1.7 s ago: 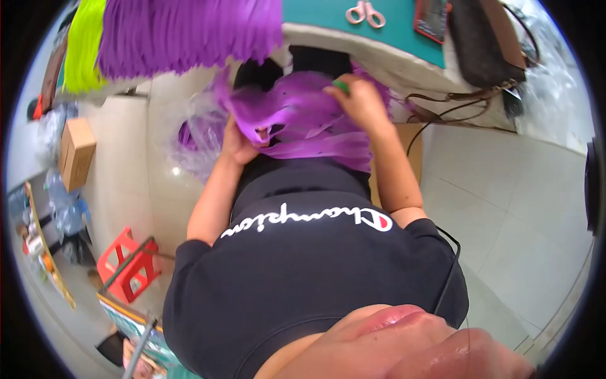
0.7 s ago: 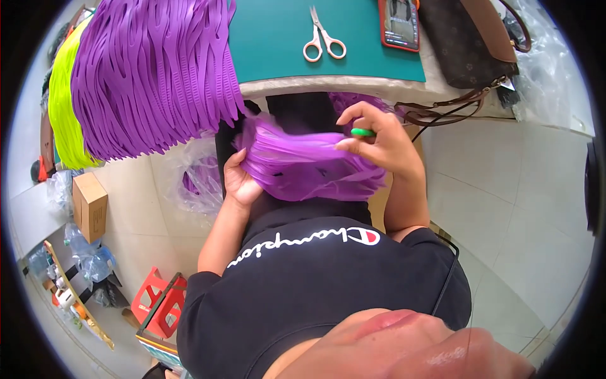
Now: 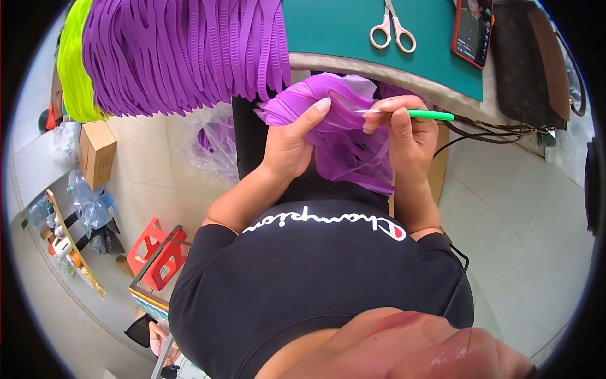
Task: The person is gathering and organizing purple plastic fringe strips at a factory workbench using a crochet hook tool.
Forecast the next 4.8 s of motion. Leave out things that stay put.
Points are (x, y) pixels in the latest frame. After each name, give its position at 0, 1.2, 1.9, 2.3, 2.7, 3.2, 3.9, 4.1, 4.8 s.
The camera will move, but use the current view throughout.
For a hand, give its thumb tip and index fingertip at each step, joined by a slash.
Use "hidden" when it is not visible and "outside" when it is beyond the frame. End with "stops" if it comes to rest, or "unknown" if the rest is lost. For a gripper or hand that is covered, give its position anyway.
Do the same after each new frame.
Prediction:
green-handled hook tool: (417, 114) (417, 131) (389, 138) (408, 142) (391, 149) (389, 153) (405, 118) (394, 124) (382, 142)
left hand: (328, 99)/(338, 83) (331, 108)/(331, 87) (341, 110)/(343, 99) (333, 102)/(338, 87) (336, 105)/(336, 92) (334, 106)/(329, 88) (331, 109)/(328, 91) (337, 117)/(330, 99) (325, 125)/(336, 106)
right hand: (398, 113)/(386, 108) (385, 107)/(388, 107) (355, 108)/(370, 118) (409, 145)/(374, 111) (390, 145)/(361, 132) (380, 153)/(360, 133) (372, 111)/(387, 122) (348, 116)/(378, 122) (347, 130)/(357, 123)

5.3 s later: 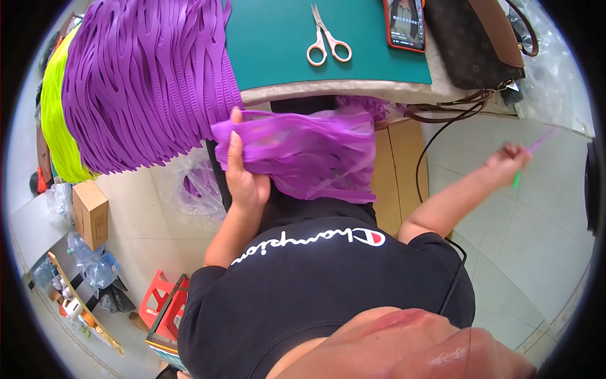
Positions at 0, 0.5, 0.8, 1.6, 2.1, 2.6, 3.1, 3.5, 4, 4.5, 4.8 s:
purple rubber strap sheet: (303, 153) (295, 158) (284, 156) (288, 151) (288, 156) (284, 156) (289, 148) (293, 152) (300, 154) (290, 157) (283, 152)
green-handled hook tool: (518, 176) (449, 131) (354, 133) (358, 115) (355, 141) (335, 153) (354, 139) (348, 162) (526, 181) (360, 153) (346, 139)
left hand: (232, 135)/(243, 109) (271, 146)/(268, 125) (282, 149)/(278, 125) (293, 149)/(285, 124) (286, 140)/(283, 122) (285, 143)/(282, 126) (299, 147)/(297, 133) (279, 136)/(294, 129) (233, 133)/(251, 121) (275, 146)/(279, 129) (289, 153)/(289, 135)
right hand: (524, 150)/(521, 144) (423, 110)/(417, 96) (329, 129)/(327, 128) (322, 112)/(326, 109) (322, 137)/(315, 132) (308, 145)/(310, 143) (304, 136)/(330, 129) (313, 136)/(343, 142) (529, 154)/(527, 160) (342, 143)/(332, 131) (320, 141)/(306, 143)

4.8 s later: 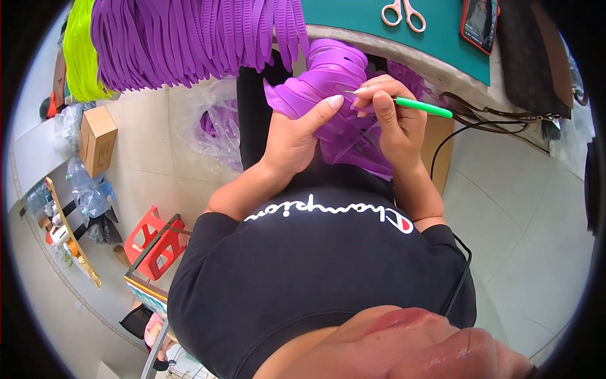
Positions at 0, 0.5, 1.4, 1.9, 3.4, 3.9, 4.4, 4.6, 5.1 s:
purple rubber strap sheet: (333, 97) (338, 99) (342, 98) (344, 106) (342, 100) (341, 97) (351, 100) (350, 100) (346, 100)
green-handled hook tool: (407, 103) (412, 104) (399, 120) (423, 132) (398, 112) (401, 117) (416, 105) (414, 107) (408, 113)
left hand: (339, 100)/(342, 82) (342, 103)/(340, 80) (336, 87)/(351, 84) (327, 76)/(345, 73) (349, 98)/(345, 79) (356, 100)/(349, 87) (346, 106)/(349, 103) (352, 107)/(354, 101) (351, 96)/(355, 88)
right hand: (381, 95)/(361, 95) (377, 85)/(371, 82) (379, 86)/(381, 87) (405, 101)/(403, 95) (370, 90)/(370, 88) (364, 95)/(369, 96) (391, 85)/(378, 91) (384, 83)/(375, 90) (373, 91)/(370, 97)

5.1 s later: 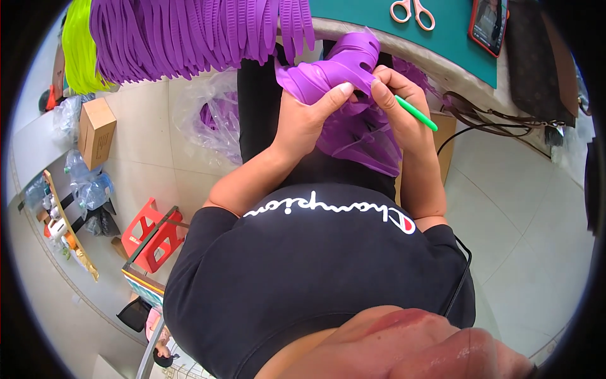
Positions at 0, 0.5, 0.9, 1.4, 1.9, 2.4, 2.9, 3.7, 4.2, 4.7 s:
purple rubber strap sheet: (346, 93) (348, 96) (354, 98) (349, 98) (353, 94) (352, 96) (348, 96) (334, 89) (337, 87) (338, 87)
green-handled hook tool: (409, 108) (424, 100) (521, 87) (506, 107) (432, 111) (407, 80) (431, 12) (434, 109) (426, 104) (423, 104)
pink-handled scissors: (413, 9) (413, 9) (413, 9) (413, 9) (413, 9) (413, 9) (407, 4) (404, 87) (398, 81) (397, 80)
left hand: (351, 89)/(355, 81) (347, 90)/(355, 79) (353, 90)/(360, 80) (349, 88)/(347, 77) (349, 91)/(355, 66) (350, 99)/(363, 76) (353, 85)/(360, 81) (346, 89)/(353, 80) stops
right hand: (374, 84)/(370, 91) (387, 78)/(381, 80) (494, 82)/(486, 73) (485, 96)/(481, 88) (416, 56)/(407, 44) (377, 79)/(377, 76) (417, 7)/(430, 7) (426, 98)/(413, 71) (420, 98)/(409, 63) (421, 97)/(406, 61)

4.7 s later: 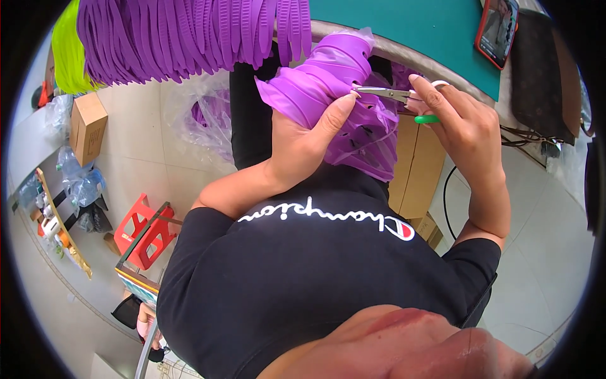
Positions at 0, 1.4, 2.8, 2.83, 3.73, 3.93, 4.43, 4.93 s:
purple rubber strap sheet: (339, 99) (347, 101) (353, 110) (351, 110) (339, 105) (340, 105) (338, 105) (329, 101)
green-handled hook tool: (426, 119) (542, 217) (462, 128) (458, 126) (428, 105) (429, 125) (414, 129) (390, 149)
pink-handled scissors: (401, 95) (420, 20) stops
left hand: (353, 101)/(355, 89) (292, 69)/(299, 51) (339, 99)/(362, 89) (340, 99)/(360, 87) (345, 103)/(348, 83) (342, 96)/(349, 81) (347, 101)/(350, 91) (338, 96)/(340, 92)
right hand: (423, 111)/(412, 74) (549, 206)/(547, 202) (481, 101)/(441, 112) (478, 109)/(440, 121) (411, 93)/(406, 88) (409, 101)/(398, 92) (386, 109)/(383, 99) (356, 135)/(358, 119)

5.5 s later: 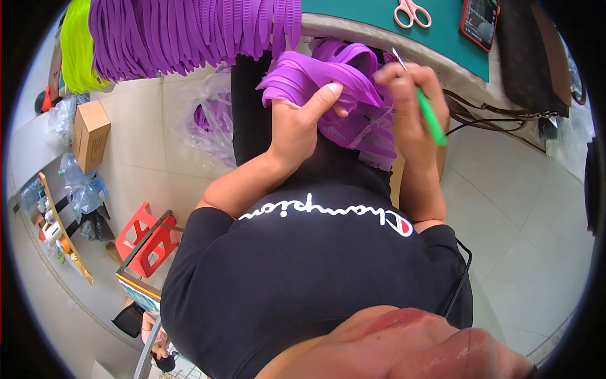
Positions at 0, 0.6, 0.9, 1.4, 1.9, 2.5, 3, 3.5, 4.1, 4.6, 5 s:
green-handled hook tool: (423, 104) (414, 99) (420, 118) (528, 187) (480, 130) (407, 101) (418, 91) (407, 115) (395, 115) (388, 102) (406, 106)
left hand: (337, 84)/(338, 78) (353, 92)/(351, 82) (344, 77)/(355, 74) (295, 65)/(306, 61) (315, 77)/(330, 66) (343, 97)/(353, 85) (343, 96)/(344, 71) (336, 88)/(341, 74) (335, 92)/(339, 81) (333, 93)/(337, 79) (343, 92)/(346, 83)
right hand: (400, 82)/(396, 92) (371, 84)/(399, 93) (378, 87)/(403, 94) (548, 163)/(541, 160) (467, 101)/(465, 86) (380, 92)/(377, 93) (400, 76)/(394, 79) (375, 95)/(365, 87) (362, 99)/(355, 98) (355, 83)/(372, 89) (358, 87)/(390, 96)

